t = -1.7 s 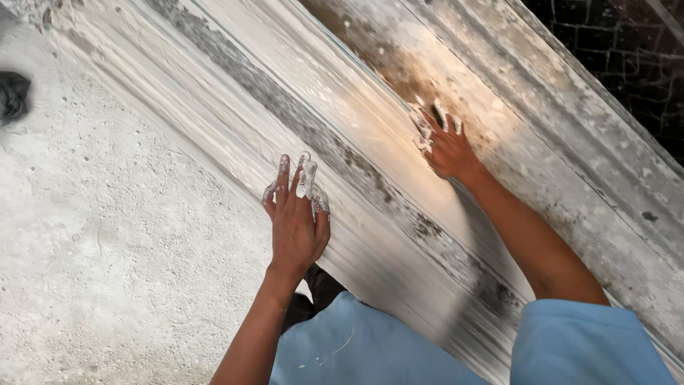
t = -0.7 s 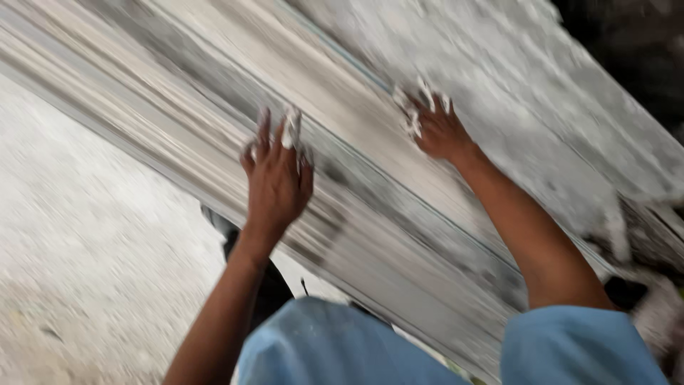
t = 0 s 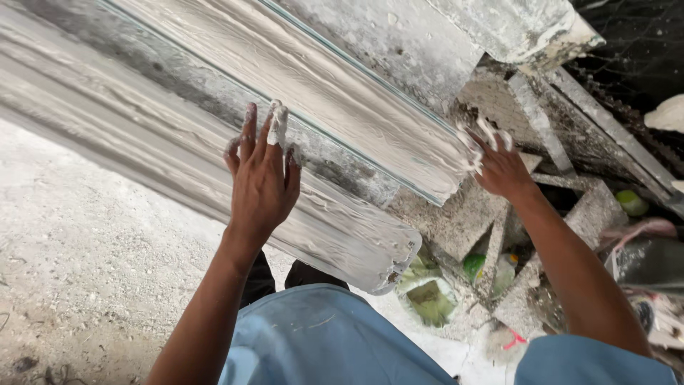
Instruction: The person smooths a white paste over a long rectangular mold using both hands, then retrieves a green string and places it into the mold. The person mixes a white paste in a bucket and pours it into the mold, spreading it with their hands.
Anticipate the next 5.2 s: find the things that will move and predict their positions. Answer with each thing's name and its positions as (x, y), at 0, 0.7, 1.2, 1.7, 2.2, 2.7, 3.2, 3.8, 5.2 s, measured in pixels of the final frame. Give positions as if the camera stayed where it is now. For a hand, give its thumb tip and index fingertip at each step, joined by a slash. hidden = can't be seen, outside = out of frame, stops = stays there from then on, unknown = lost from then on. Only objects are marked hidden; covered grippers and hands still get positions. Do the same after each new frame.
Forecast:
left hand: (294, 153)/(281, 118) (130, 78)/(101, 55) outside outside unknown
right hand: (475, 171)/(479, 159) outside outside outside unknown

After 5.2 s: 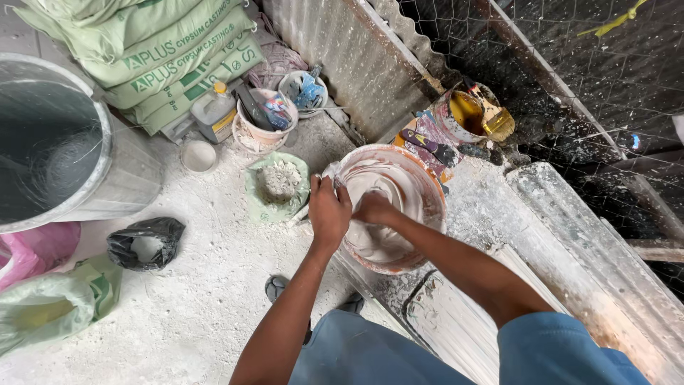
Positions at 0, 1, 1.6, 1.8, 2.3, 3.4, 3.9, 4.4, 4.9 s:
orange plastic bucket: (390, 209) (399, 222) (402, 227) (395, 225) (391, 218) (394, 213) (394, 214) (396, 211) (389, 224)
left hand: (341, 186)/(335, 187) (352, 185)/(348, 181) (355, 188)/(351, 182) (349, 186)/(344, 182) (347, 177)/(341, 174) (348, 176)/(344, 171) (349, 176)/(345, 170) (350, 176)/(343, 170) (335, 199)/(333, 198)
right hand: (357, 218)/(367, 216) (375, 231)/(375, 226) (393, 237)/(390, 226) (399, 226)/(402, 216) (357, 228)/(368, 233) (370, 225)/(369, 223) (361, 220)/(367, 219) (365, 222)/(368, 223) (354, 245)/(358, 243)

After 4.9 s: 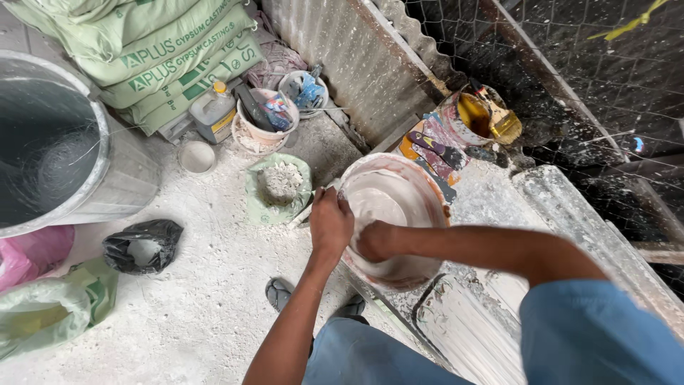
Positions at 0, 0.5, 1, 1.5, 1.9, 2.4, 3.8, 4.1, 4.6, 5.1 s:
right hand: (357, 240)/(360, 238) (407, 220)/(409, 214) (358, 223)/(368, 226) (366, 216)/(375, 215) (373, 217)/(379, 216) (379, 234)/(378, 229) (347, 240)/(350, 239) (408, 231)/(412, 223) (367, 229)/(376, 226) (361, 225)/(362, 213)

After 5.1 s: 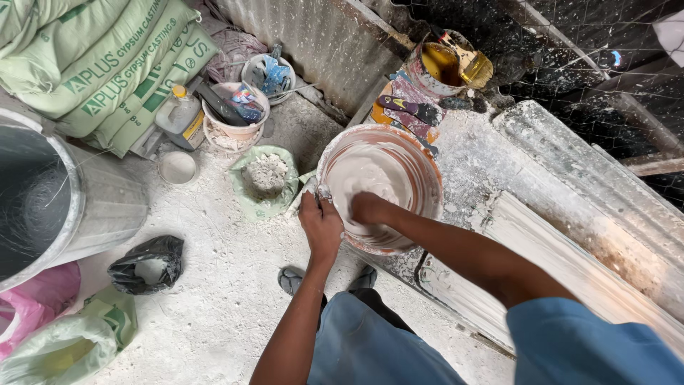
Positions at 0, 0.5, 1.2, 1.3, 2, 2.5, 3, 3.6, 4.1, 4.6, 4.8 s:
orange plastic bucket: (379, 188) (383, 192) (387, 196) (386, 195) (391, 190) (386, 194) (370, 194) (385, 174) (543, 185) stops
left hand: (324, 198)/(328, 197) (332, 185)/(323, 187) (334, 183)/(327, 180) (333, 182)/(326, 179) (338, 186)/(334, 186) (332, 186)/(328, 187) (321, 180)/(308, 177) (342, 156)/(329, 154) (536, 169)/(535, 176) (548, 182)/(550, 185) (556, 192)/(561, 191)
right hand: (355, 210)/(353, 198) (357, 215)/(360, 205) (358, 217)/(363, 217) (370, 208)/(375, 207) (388, 175)/(390, 172) (377, 187)/(376, 187) (407, 193)/(409, 186) (437, 188)/(436, 181) (557, 206)/(545, 208) (539, 200)/(532, 206) (539, 203)/(531, 210)

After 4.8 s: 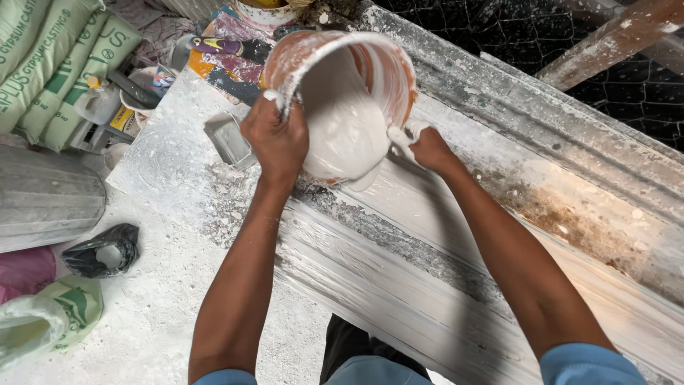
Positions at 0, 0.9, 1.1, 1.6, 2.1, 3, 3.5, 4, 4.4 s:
orange plastic bucket: (339, 107) outside outside outside outside outside outside outside outside
left hand: (292, 100)/(292, 98) outside outside outside outside outside outside outside outside
right hand: (390, 133)/(394, 144) (671, 312)/(661, 306) outside outside outside outside outside outside (549, 367)/(543, 345)

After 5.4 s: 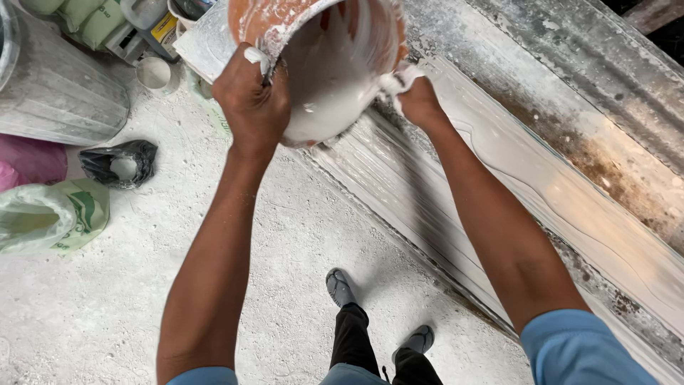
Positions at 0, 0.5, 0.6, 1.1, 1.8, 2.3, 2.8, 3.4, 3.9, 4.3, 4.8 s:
orange plastic bucket: (318, 59) (384, 87) (414, 118) outside outside outside outside outside outside outside outside
left hand: (280, 55)/(280, 62) (387, 172)/(381, 187) (427, 226)/(421, 242) outside outside outside outside outside outside outside outside
right hand: (387, 92)/(386, 80) (426, 128)/(429, 125) (447, 148)/(449, 145) (640, 357)/(631, 349) outside outside outside outside outside outside outside

